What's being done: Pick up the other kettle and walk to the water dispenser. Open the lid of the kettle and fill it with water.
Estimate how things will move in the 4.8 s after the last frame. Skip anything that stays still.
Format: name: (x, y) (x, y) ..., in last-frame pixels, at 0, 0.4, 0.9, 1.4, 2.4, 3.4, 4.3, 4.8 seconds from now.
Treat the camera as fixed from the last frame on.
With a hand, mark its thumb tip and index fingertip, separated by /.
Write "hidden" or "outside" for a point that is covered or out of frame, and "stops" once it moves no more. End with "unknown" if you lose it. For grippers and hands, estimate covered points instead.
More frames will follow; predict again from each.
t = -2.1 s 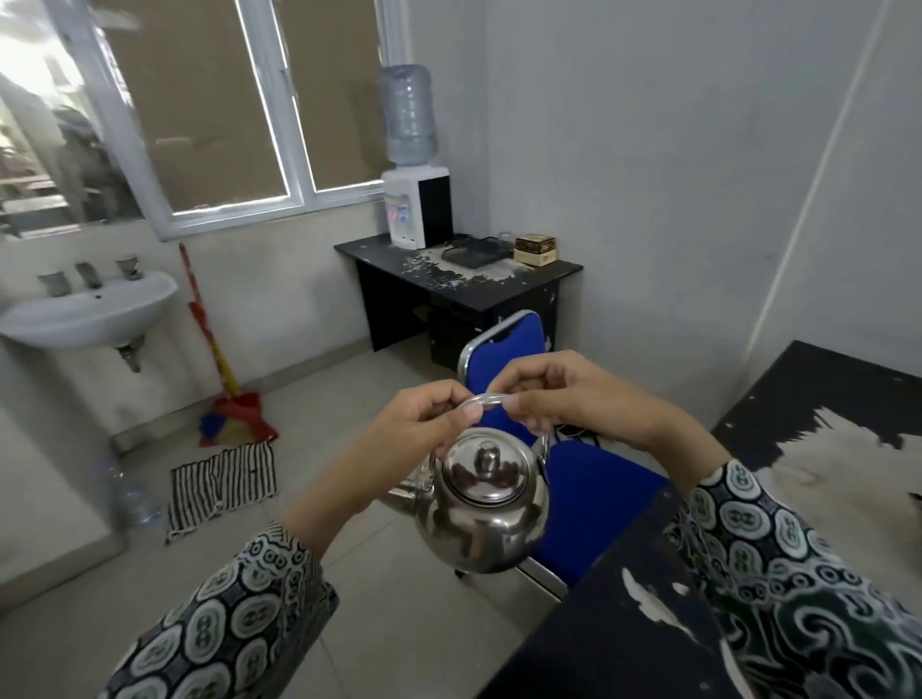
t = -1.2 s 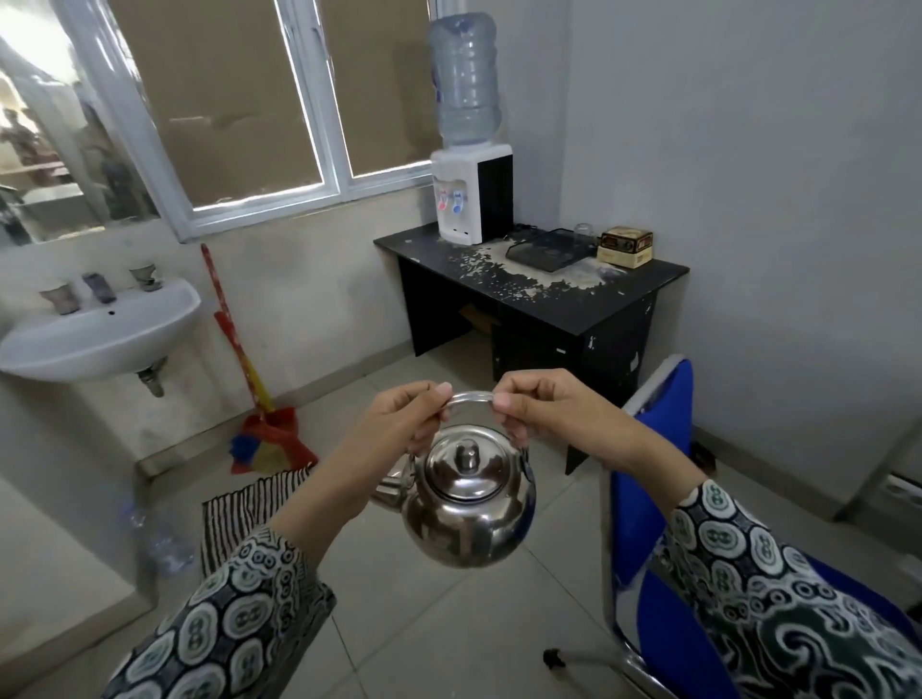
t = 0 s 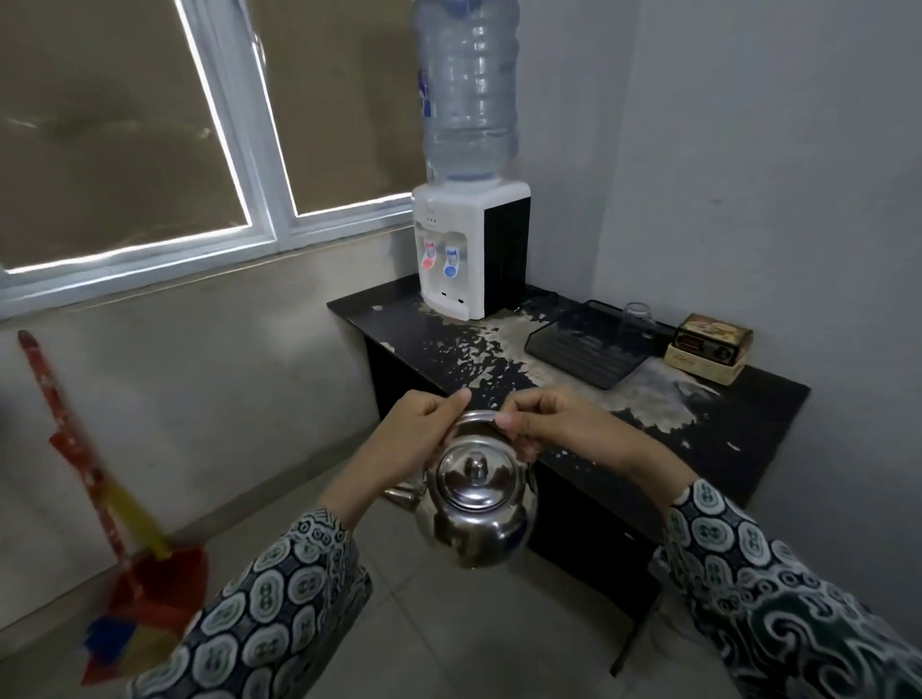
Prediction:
steel kettle: (477, 504) (461, 359) (468, 329) (476, 316) (480, 333) stops
round steel kettle lid: (477, 473) (462, 339) (469, 316) (477, 306) (483, 324) (480, 319) (481, 304) (512, 356)
left hand: (470, 384)/(441, 434) (464, 298)/(443, 323) (471, 294)/(467, 312) (481, 296)/(472, 304) (481, 305)/(485, 309) (475, 327)/(475, 330) (479, 333)/(481, 309) (481, 333)/(484, 314)
right hand: (492, 414)/(503, 434) (474, 317)/(476, 322) (478, 309)/(482, 313) (485, 304)/(490, 303) (498, 308)/(499, 308) (477, 319)/(481, 324) (489, 302)/(484, 305) (512, 359)/(514, 357)

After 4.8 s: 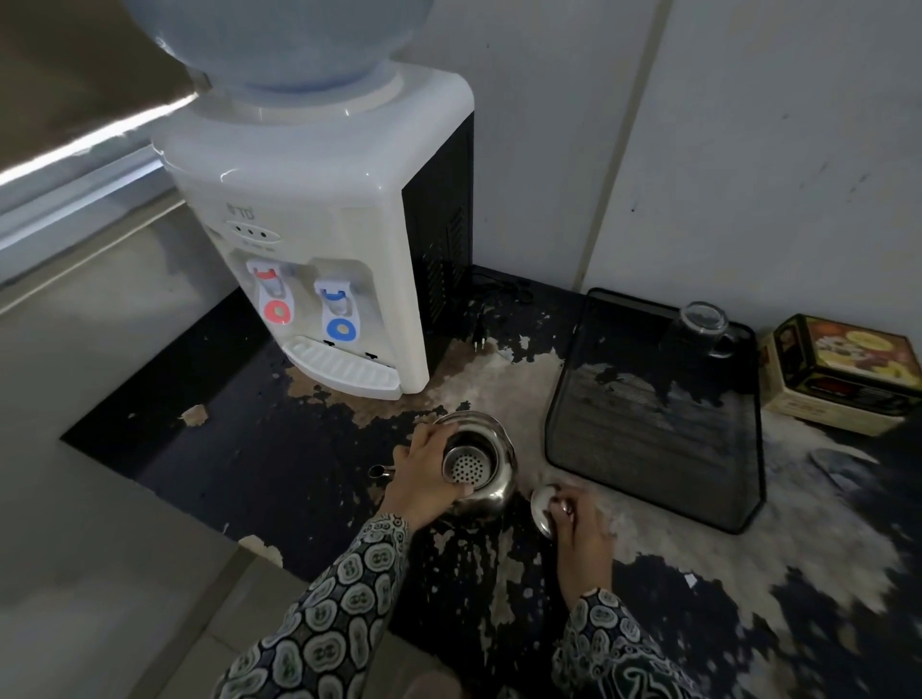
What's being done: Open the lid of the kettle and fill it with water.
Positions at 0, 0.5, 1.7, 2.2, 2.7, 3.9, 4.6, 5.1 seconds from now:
steel kettle: (473, 468) (472, 475) (395, 492) (376, 476) (319, 402) (323, 358) stops
blue dispenser tap lever: (340, 321) (340, 321) (340, 321) (340, 321) (340, 321) (343, 324) (325, 311) (336, 318)
left hand: (472, 483)/(455, 419) (479, 506)/(454, 419) (375, 528)/(342, 473) (363, 520)/(344, 448) (326, 459)/(294, 365) (333, 392)/(313, 299) (334, 396)/(320, 301) (334, 395)/(310, 295)
right hand: (548, 512)/(548, 503) (467, 429)/(469, 404) (401, 493)/(404, 435) (374, 526)/(394, 462) (303, 441)/(350, 403) (347, 333)/(359, 341) (348, 314)/(330, 335) (365, 365)/(361, 345)

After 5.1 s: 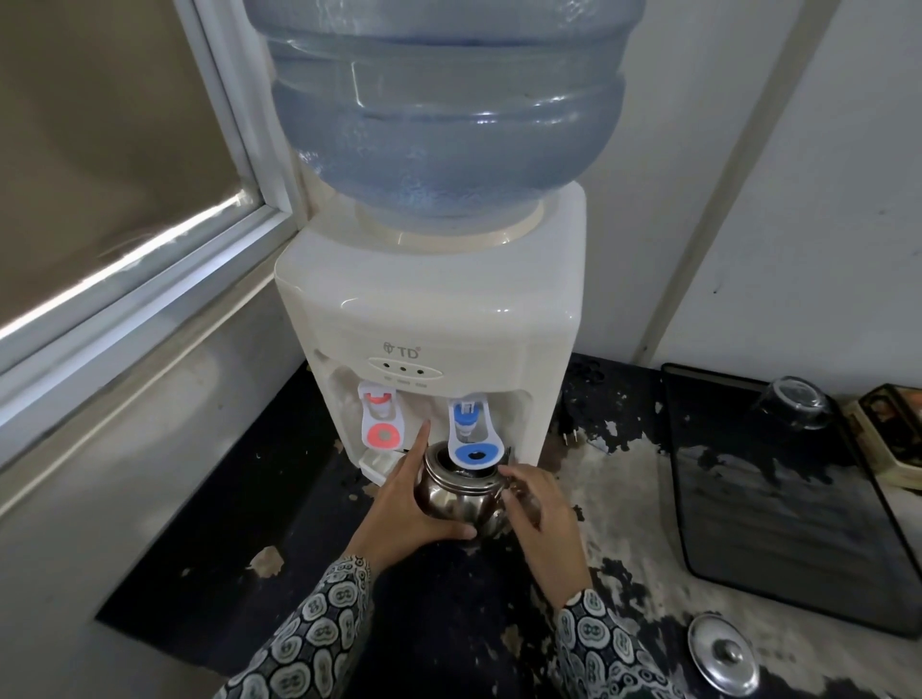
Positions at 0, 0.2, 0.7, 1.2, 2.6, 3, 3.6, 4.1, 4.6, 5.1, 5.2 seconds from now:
right hand: (505, 495)/(497, 473) (506, 498)/(498, 470) (508, 500)/(499, 467) (510, 505)/(498, 466) (512, 450)/(506, 411) (504, 456)/(491, 426) (505, 455)/(489, 435) (482, 447)/(491, 448) (487, 470)/(496, 467) (481, 457)/(498, 471) (495, 466)/(505, 474)

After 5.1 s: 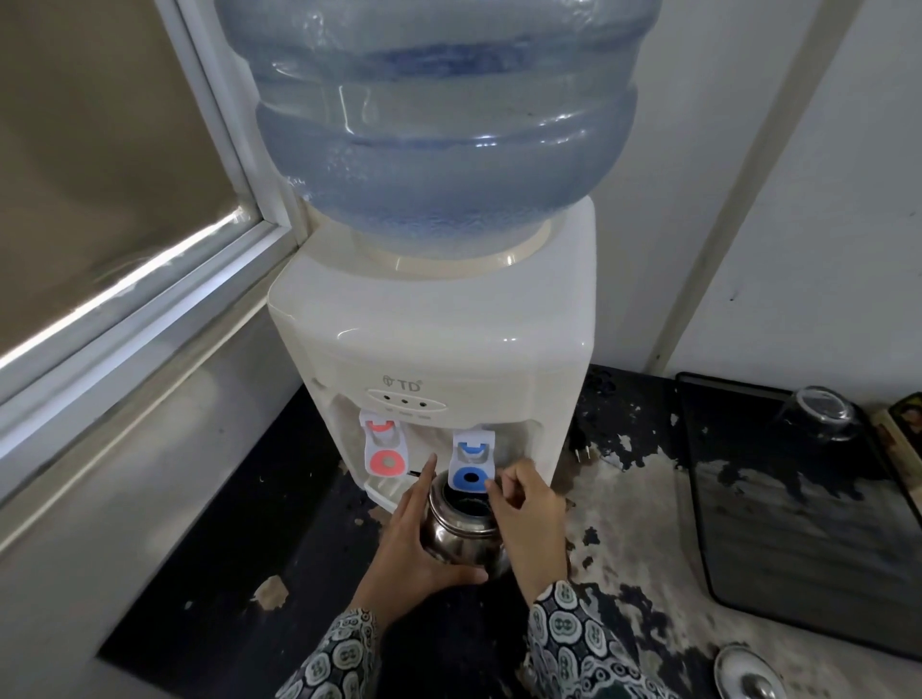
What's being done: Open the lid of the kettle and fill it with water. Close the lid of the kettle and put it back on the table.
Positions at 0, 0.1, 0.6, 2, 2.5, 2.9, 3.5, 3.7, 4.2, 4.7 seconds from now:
steel kettle: (465, 527) (467, 527) (475, 561) outside outside outside outside outside outside outside
round steel kettle lid: (751, 679) (751, 679) (751, 679) (750, 693) outside outside outside outside (570, 688) outside
left hand: (490, 586)/(434, 455) (490, 584)/(435, 457) (504, 625)/(438, 514) outside/(543, 663) outside/(538, 668) outside/(539, 669) outside/(549, 653) outside/(546, 650) outside/(533, 673) outside/(549, 643)
right hand: (490, 485)/(508, 503) (505, 494)/(515, 507) (510, 551)/(556, 519) outside/(749, 685) outside/(583, 676) outside/(570, 686) outside/(557, 670) outside/(555, 666) outside/(563, 643) outside/(580, 695)

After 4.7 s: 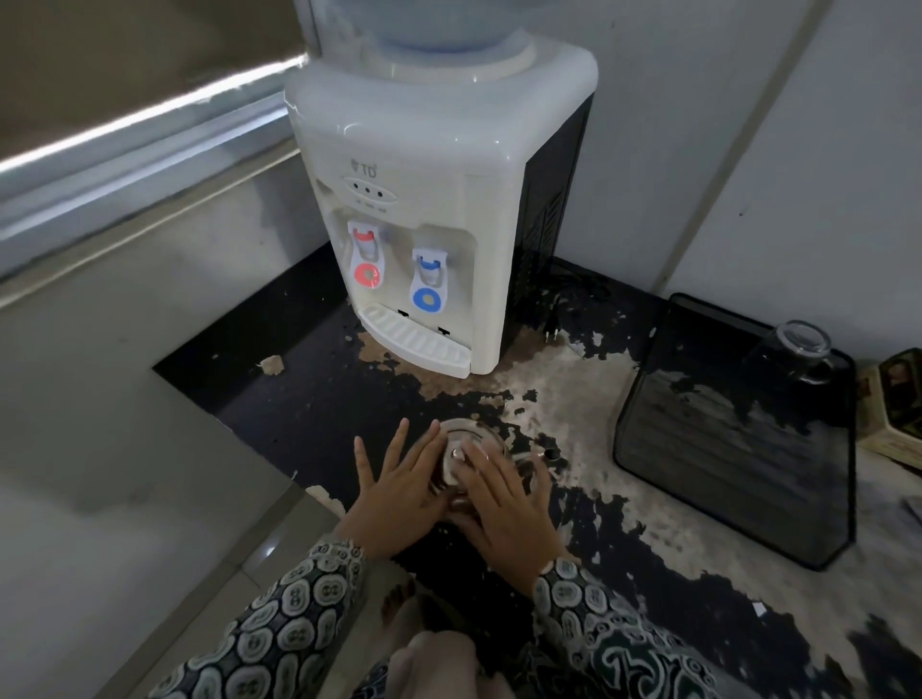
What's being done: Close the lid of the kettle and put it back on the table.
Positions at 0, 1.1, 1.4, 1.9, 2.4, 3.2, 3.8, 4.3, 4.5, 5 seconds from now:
steel kettle: (465, 464) (469, 496) (470, 504) outside hidden hidden hidden hidden hidden hidden
round steel kettle lid: (464, 455) (468, 471) (469, 476) outside hidden hidden hidden hidden hidden hidden
left hand: (464, 481)/(448, 421) (470, 486)/(444, 474) (466, 465)/(447, 476) outside unknown
right hand: (454, 496)/(460, 460) (465, 452)/(471, 460) (465, 471)/(472, 460) (574, 684)/(566, 664) unknown

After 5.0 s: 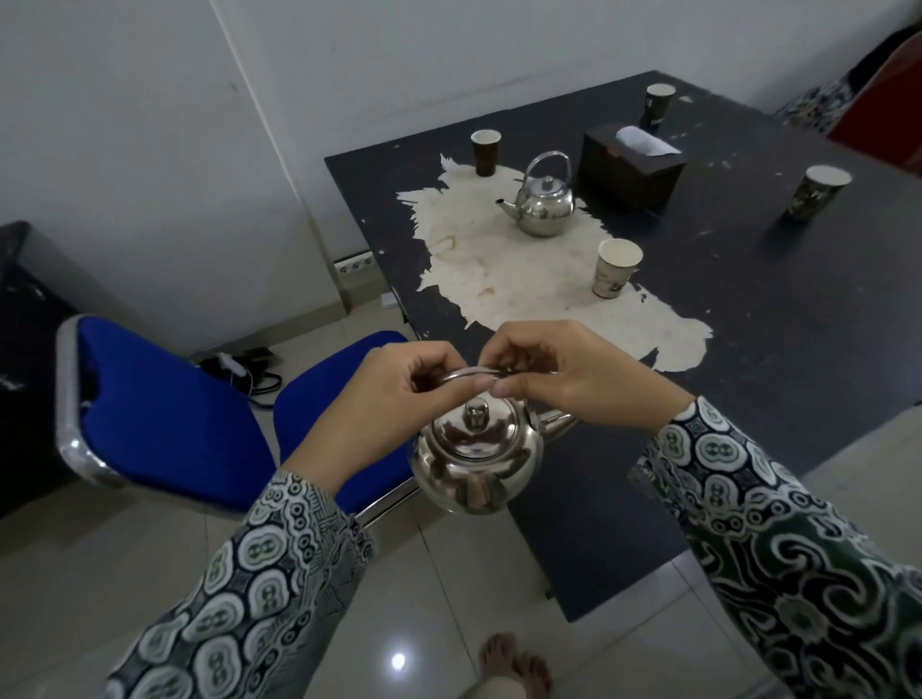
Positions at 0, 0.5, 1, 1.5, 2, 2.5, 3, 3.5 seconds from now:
steel kettle: (477, 451) (598, 381) (786, 290) (868, 205) (842, 131) (779, 132) (754, 144) (754, 144)
round steel kettle lid: (477, 422) (595, 360) (775, 273) (857, 187) (833, 119) (774, 124) (749, 136) (749, 136)
left hand: (493, 380)/(481, 399) (631, 311)/(616, 331) (810, 234)/(798, 245) (867, 160)/(877, 139) (828, 114)/(833, 88) (745, 208)/(720, 189) (724, 227)/(692, 212) (746, 206)/(699, 203)
right hand: (488, 390)/(481, 378) (611, 325)/(608, 317) (781, 249)/(769, 244) (866, 156)/(862, 148) (837, 97)/(838, 92) (777, 104)/(780, 102) (760, 118)/(760, 102) (725, 185)/(754, 162)

